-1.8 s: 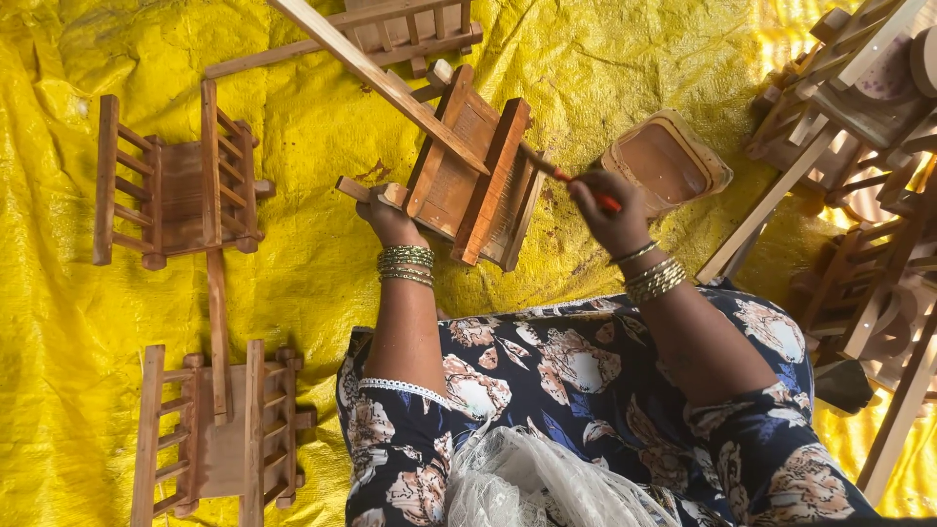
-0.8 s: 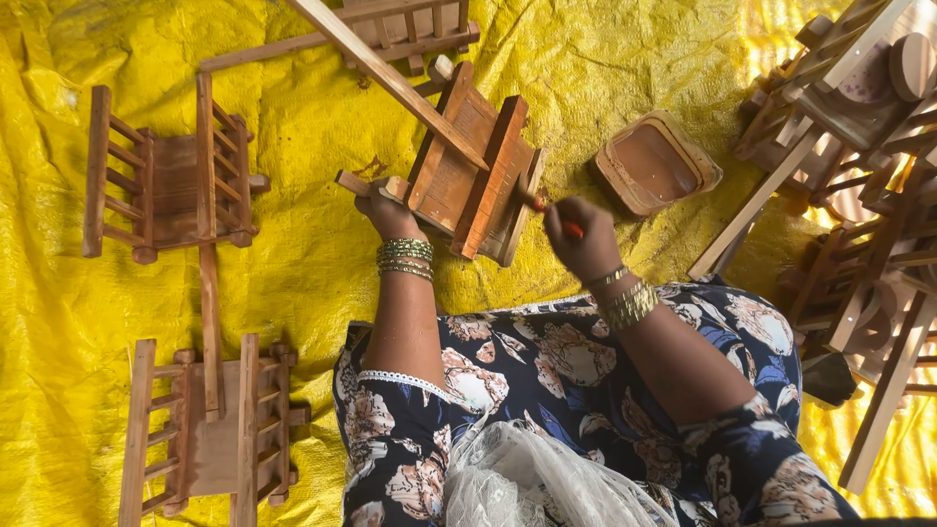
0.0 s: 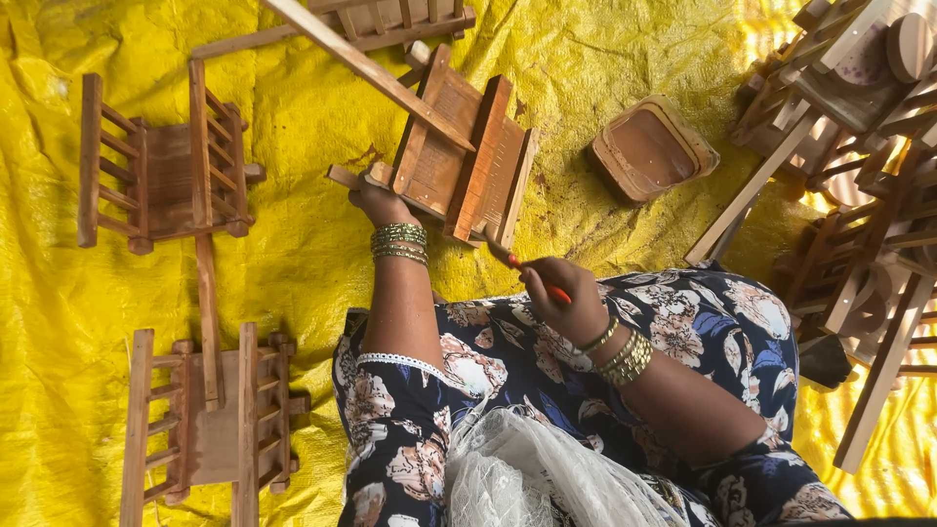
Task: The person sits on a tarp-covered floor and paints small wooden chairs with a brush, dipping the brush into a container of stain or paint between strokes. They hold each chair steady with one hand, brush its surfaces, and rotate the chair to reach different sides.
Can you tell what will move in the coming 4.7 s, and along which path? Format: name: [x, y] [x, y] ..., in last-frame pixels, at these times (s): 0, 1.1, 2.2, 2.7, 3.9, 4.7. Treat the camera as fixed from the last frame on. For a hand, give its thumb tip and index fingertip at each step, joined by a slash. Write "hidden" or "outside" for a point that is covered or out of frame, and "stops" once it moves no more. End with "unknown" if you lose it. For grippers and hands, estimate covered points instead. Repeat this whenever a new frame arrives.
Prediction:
small wooden cart with long pole: [458, 149] [471, 146] [466, 146] [451, 135] [469, 122] [493, 131]
orange-handled paintbrush: [518, 265] [548, 223] [534, 263] [518, 284] [534, 215] [600, 217]
left hand: [356, 168]/[361, 175] [382, 162]/[371, 168] [372, 165]/[365, 172] [369, 162]/[373, 179] [399, 148]/[393, 151] [434, 154]/[434, 157]
right hand: [530, 272]/[527, 272] [553, 229]/[554, 236] [541, 284]/[540, 274] [530, 316]/[526, 290] [530, 254]/[533, 220] [603, 234]/[592, 223]

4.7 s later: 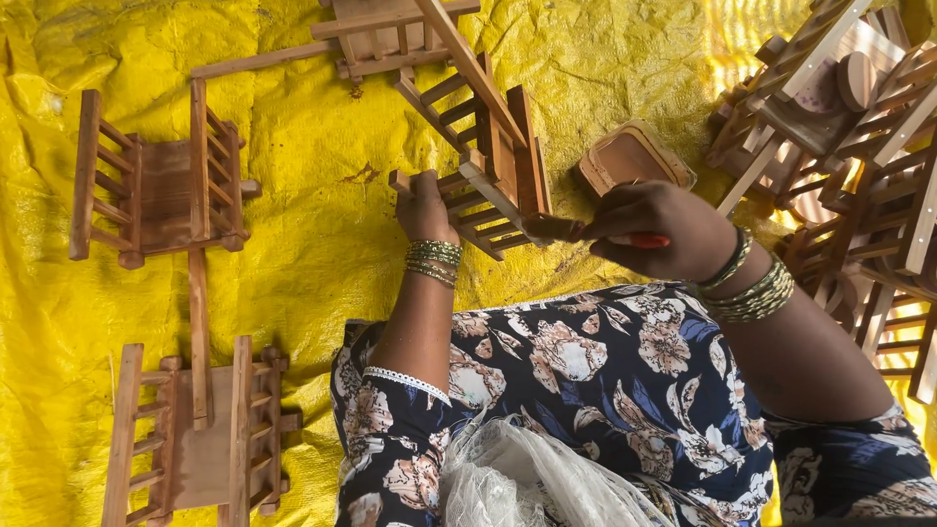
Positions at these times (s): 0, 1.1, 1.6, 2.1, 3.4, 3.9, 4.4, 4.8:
small wooden cart with long pole: [483, 154] [491, 171] [485, 176] [482, 188] [464, 179] [467, 183] stops
orange-handled paintbrush: [589, 233] [577, 276] [585, 192] [588, 165] [564, 236] [537, 243] [566, 176] [558, 196]
left hand: [426, 174]/[426, 177] [431, 181]/[429, 187] [415, 184]/[412, 187] [405, 191]/[402, 194] [376, 195]/[372, 198] [379, 197]/[375, 198] stops
right hand: [591, 249]/[581, 239] [578, 288]/[568, 280] [589, 225]/[584, 209] [595, 193]/[595, 176] [569, 243]/[563, 238] [545, 241]/[541, 244] [569, 164]/[565, 173] [554, 184]/[555, 191]

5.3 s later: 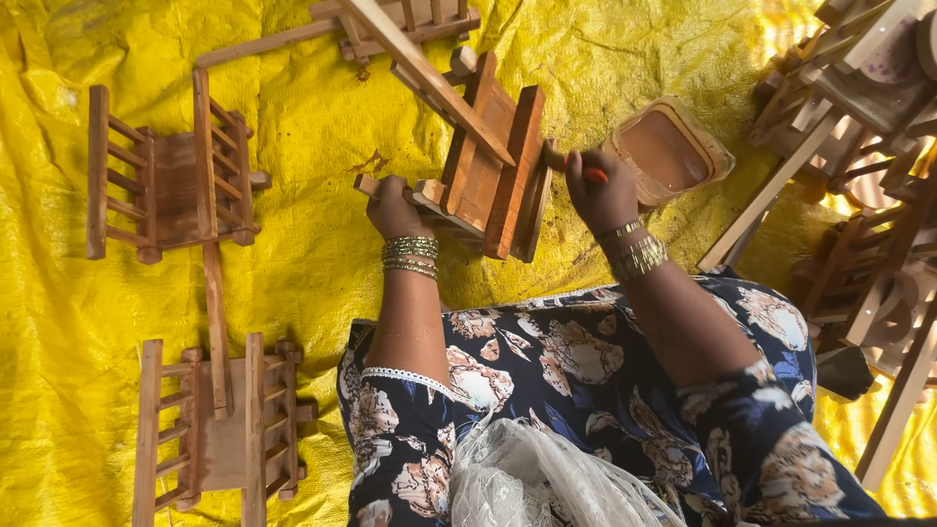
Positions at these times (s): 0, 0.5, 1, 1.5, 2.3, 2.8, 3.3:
small wooden cart with long pole: [486, 161] [488, 160] [483, 154] [457, 147] [450, 144] [450, 142] [470, 139]
orange-handled paintbrush: [572, 165] [575, 161] [562, 220] [546, 255] [512, 223] [515, 198] [490, 220]
left hand: [398, 178]/[395, 180] [399, 177]/[398, 179] [391, 178]/[393, 178] [373, 178]/[386, 171] [372, 179]/[389, 180] [381, 183]/[392, 190] [399, 180]/[411, 186]
right hand: [571, 155]/[572, 162] [576, 156]/[575, 161] [568, 218]/[562, 220] [551, 272]/[550, 260] [511, 255]/[518, 218] [506, 231]/[514, 193] [494, 249]/[499, 213]

